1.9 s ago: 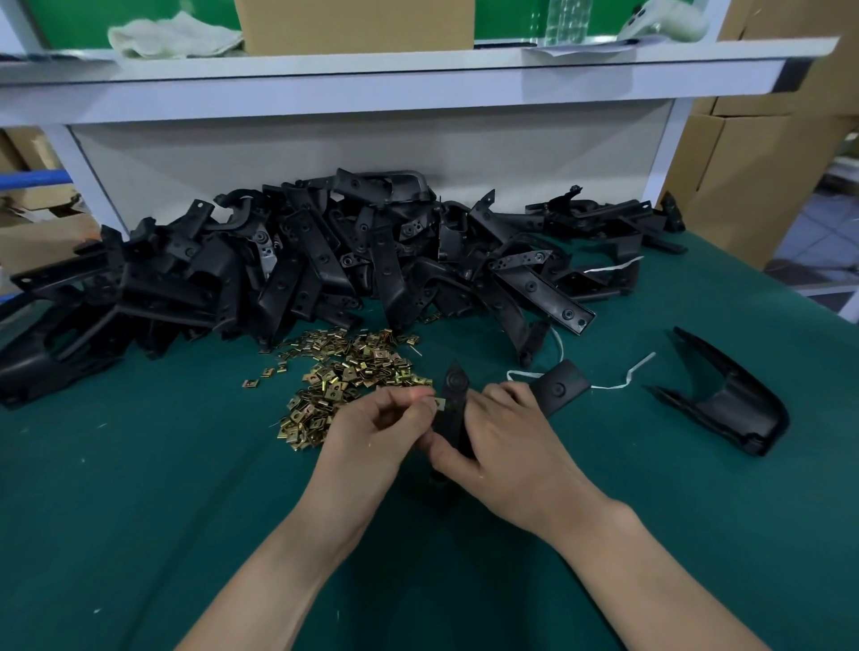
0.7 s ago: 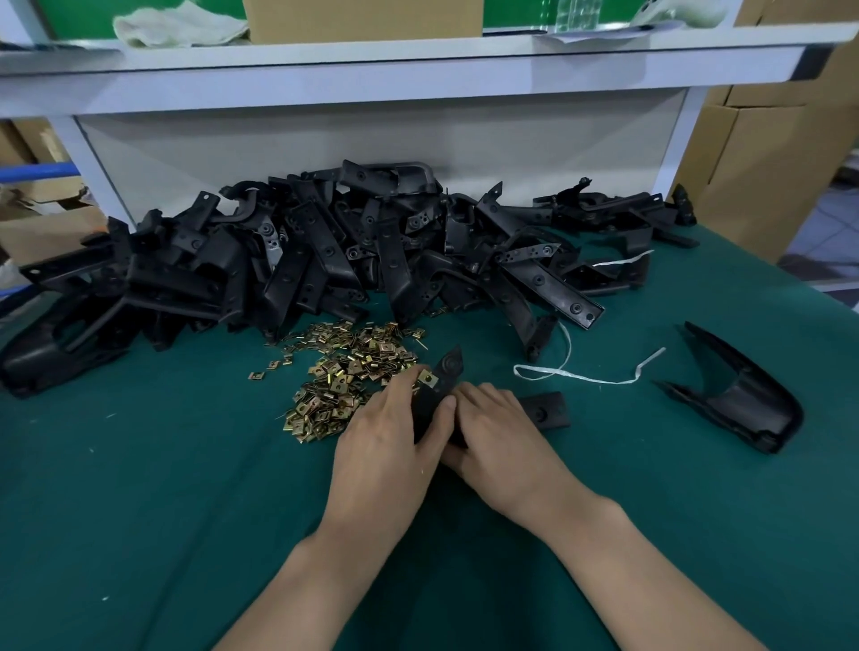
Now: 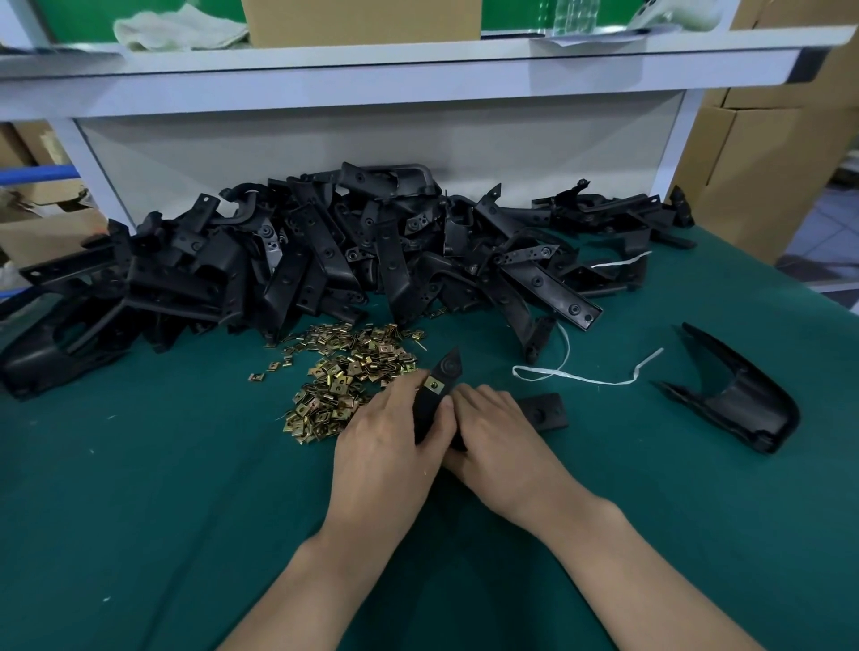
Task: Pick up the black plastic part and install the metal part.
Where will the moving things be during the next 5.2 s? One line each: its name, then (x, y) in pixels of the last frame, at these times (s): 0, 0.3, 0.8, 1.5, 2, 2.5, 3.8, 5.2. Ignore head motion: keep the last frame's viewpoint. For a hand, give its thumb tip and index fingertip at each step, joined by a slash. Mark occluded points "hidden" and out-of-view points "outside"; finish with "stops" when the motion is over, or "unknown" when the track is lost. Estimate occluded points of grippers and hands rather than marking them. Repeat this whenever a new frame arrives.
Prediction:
black plastic bracket: (455, 421) (455, 421) (449, 420) (460, 411) (461, 411) (462, 410) (483, 389) (499, 391)
brass metal clip: (434, 385) (436, 385) (436, 381) (455, 370) (456, 368) (463, 373) (498, 359) (519, 354)
brass metal clip: hidden hidden hidden hidden hidden (389, 367) (434, 400) (441, 391)
left hand: (449, 401)/(429, 378) (451, 404)/(428, 387) (419, 377)/(419, 374) (379, 396)/(378, 386) (360, 370)/(346, 342) (382, 373)/(393, 359) (423, 399)/(446, 381) (434, 396)/(448, 379)
right hand: (429, 442)/(441, 424) (428, 442)/(444, 425) (408, 445)/(438, 418) (420, 431)/(465, 415) (422, 430)/(464, 415) (417, 436)/(450, 404) (436, 427)/(446, 390) (441, 413)/(450, 387)

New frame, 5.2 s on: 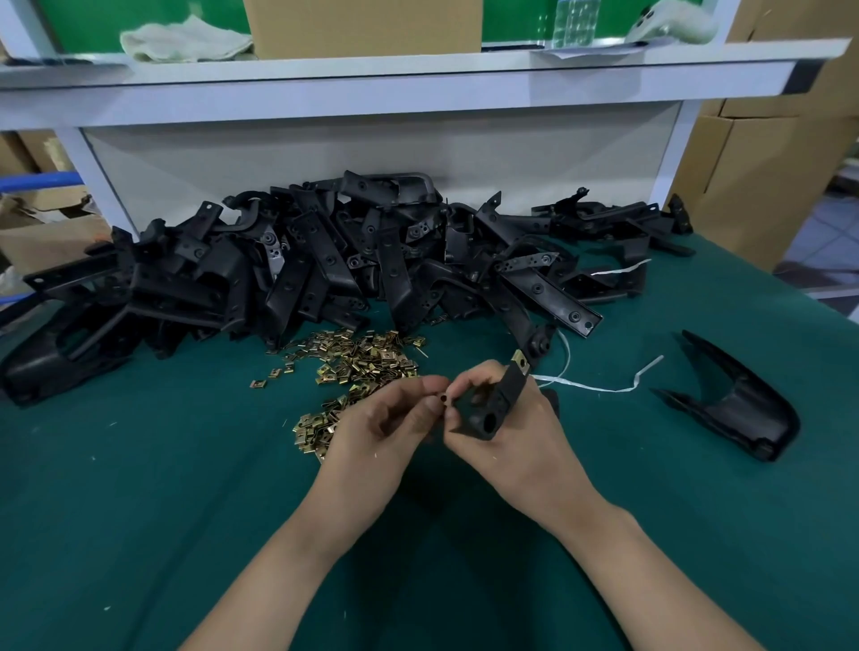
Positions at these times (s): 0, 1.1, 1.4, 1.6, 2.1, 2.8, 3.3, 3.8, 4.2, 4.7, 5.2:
black plastic bracket: (501, 399) (512, 396) (510, 400) (511, 400) (490, 402) (479, 404) (469, 414) stops
brass metal clip: (521, 362) (536, 348) (532, 351) (533, 351) (511, 360) (492, 356) (476, 372) stops
brass metal clip: (443, 399) (448, 392) (444, 395) (442, 396) (415, 382) (433, 382) (432, 397) stops
left hand: (436, 404)/(450, 387) (432, 391)/(447, 412) (432, 392)/(442, 419) (426, 388)/(445, 414) (405, 375)/(420, 384) (425, 390)/(432, 369) (426, 398)/(437, 383) (421, 399)/(436, 387) (419, 398)/(436, 390) (444, 410)/(439, 390) (458, 424)/(441, 385)
right hand: (443, 420)/(451, 394) (446, 412)/(456, 388) (441, 417)/(448, 388) (442, 414)/(452, 390) (427, 429)/(447, 385) (428, 419)/(452, 377) (422, 438)/(445, 398) (423, 444)/(442, 401) (423, 446)/(440, 401) (432, 443)/(450, 406) (443, 438)/(458, 406)

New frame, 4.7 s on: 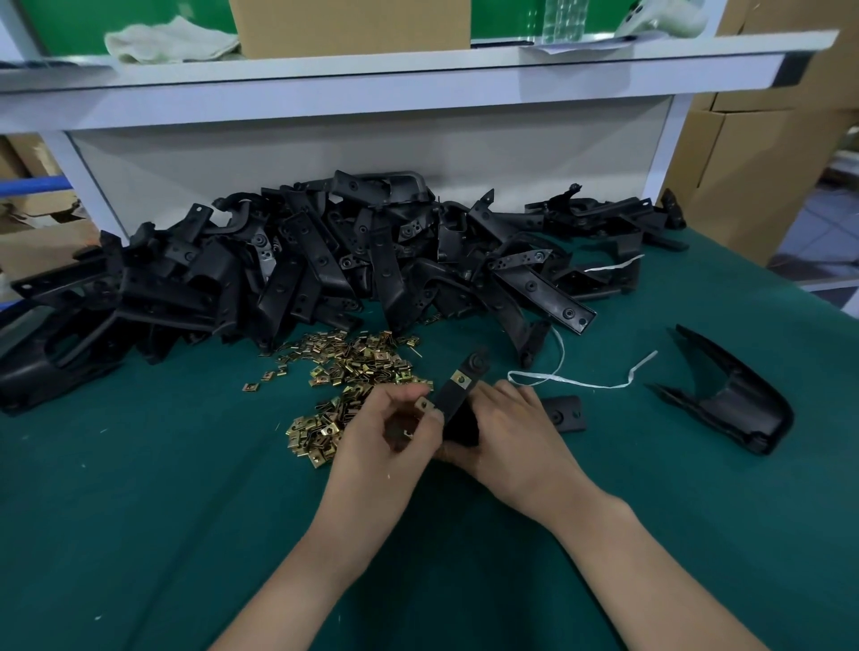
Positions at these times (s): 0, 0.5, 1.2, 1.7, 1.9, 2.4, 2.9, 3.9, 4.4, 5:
left hand: (437, 410)/(432, 390) (451, 424)/(434, 385) (451, 421)/(428, 387) (450, 423)/(433, 402) (449, 422)/(431, 400) (448, 420)/(432, 396) (416, 400)/(427, 410) (424, 398)/(440, 425) (433, 419)/(439, 446) (421, 396)/(430, 439)
right hand: (426, 444)/(444, 405) (437, 438)/(452, 406) (436, 436)/(454, 409) (431, 437)/(457, 408) (431, 437)/(457, 408) (428, 436)/(454, 403) (415, 452)/(447, 409) (422, 450)/(453, 415) (422, 466)/(443, 412) (421, 457)/(450, 419)

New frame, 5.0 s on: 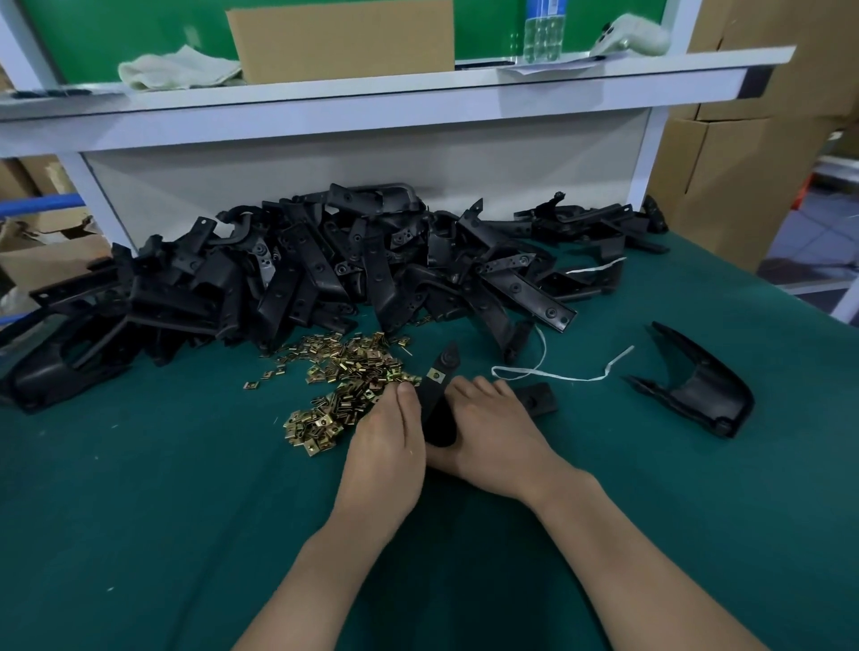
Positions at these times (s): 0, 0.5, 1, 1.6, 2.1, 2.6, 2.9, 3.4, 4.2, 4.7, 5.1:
black plastic bracket: (439, 417) (442, 410) (443, 411) (445, 412) (446, 411) (446, 412) (447, 402) (508, 346) (437, 429) (433, 439) (427, 449)
brass metal clip: (436, 375) (438, 372) (437, 373) (438, 373) (438, 370) (441, 371) (433, 357) (431, 357) (426, 355) (439, 366) (446, 378)
brass metal clip: hidden (411, 400) (415, 405) (419, 406) (420, 403) (421, 403) (414, 390) (407, 383) (394, 370) (403, 378) (407, 385)
left hand: (406, 386)/(415, 425) (444, 414)/(427, 388) (441, 411)/(434, 404) (441, 410)/(419, 425) (440, 410)/(419, 399) (438, 408)/(420, 412) (433, 398)/(414, 420) (403, 382)/(411, 351) (400, 392)/(390, 351) (410, 394)/(406, 372) (413, 399)/(412, 379)
right hand: (408, 443)/(438, 411) (415, 442)/(431, 406) (417, 442)/(425, 398) (418, 442)/(426, 399) (420, 436)/(431, 402) (422, 433)/(428, 396) (424, 420)/(448, 395) (486, 353)/(471, 343) (471, 353)/(405, 387) (436, 404)/(442, 347) (448, 404)/(436, 367)

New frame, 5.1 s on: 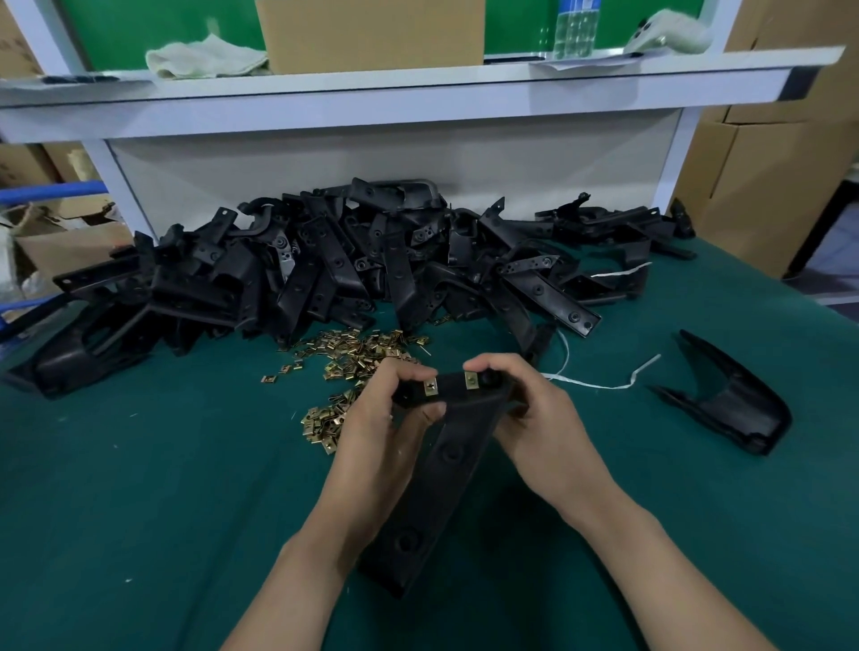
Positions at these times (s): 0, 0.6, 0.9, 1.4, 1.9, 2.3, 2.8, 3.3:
black plastic bracket: (450, 454) (434, 435) (447, 360) (441, 357) stops
brass metal clip: (431, 387) (433, 387) (447, 405) (431, 395) stops
left hand: (436, 402)/(438, 381) (440, 400)/(438, 380) (474, 417)/(454, 373) (443, 404)/(446, 369) (424, 413)/(445, 373) (414, 418)/(442, 374) (427, 409)/(444, 368) (432, 412)/(436, 366)
right hand: (470, 408)/(463, 370) (464, 397)/(463, 378) (475, 367)/(461, 392) (451, 407)/(456, 361) (455, 412)/(456, 379) (453, 410)/(455, 378) (456, 403)/(458, 370) (453, 403)/(459, 371)

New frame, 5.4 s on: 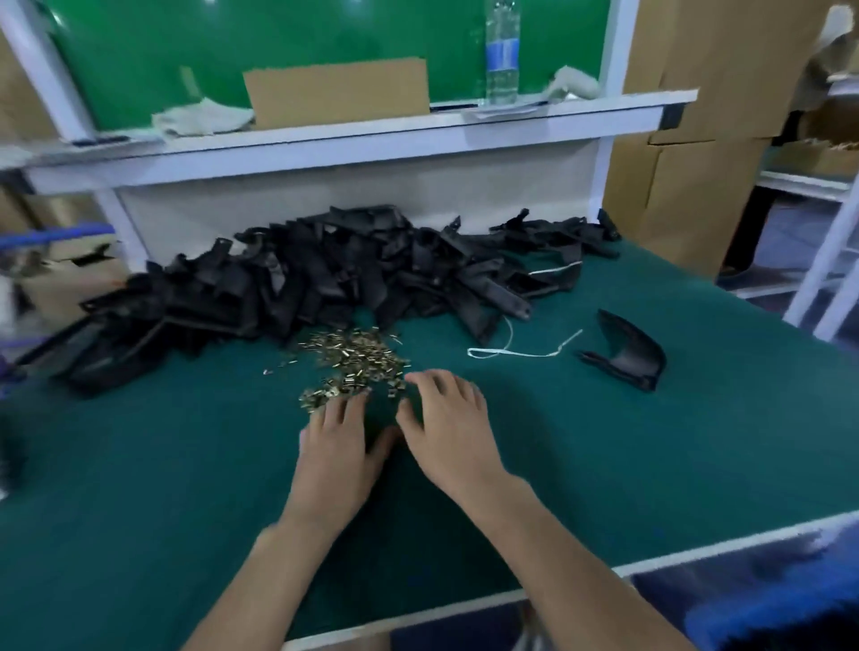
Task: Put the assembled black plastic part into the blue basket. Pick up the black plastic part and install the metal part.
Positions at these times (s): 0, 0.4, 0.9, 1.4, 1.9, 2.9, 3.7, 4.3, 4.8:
black plastic bracket: (371, 281) (371, 281) (371, 281) (371, 281) (381, 278) (434, 358) (413, 348) (429, 376) (440, 370)
pile of brass clips: (356, 368) (349, 357) (342, 328) (345, 296) (330, 308) stops
left hand: (389, 428)/(362, 392) (366, 382)/(324, 348) (363, 355)/(343, 324) (375, 359)/(366, 328) (394, 370)/(379, 332) (378, 371)/(371, 359) (370, 357)/(369, 338) (414, 389)/(414, 359) (368, 372)/(326, 345)
right hand: (401, 401)/(406, 376) (375, 379)/(385, 344) (366, 340)/(355, 325) (366, 311)/(395, 277) (362, 311)/(391, 289) (411, 358)/(426, 350) (416, 333)/(418, 325) (431, 333)/(430, 319) (442, 333)/(441, 337)

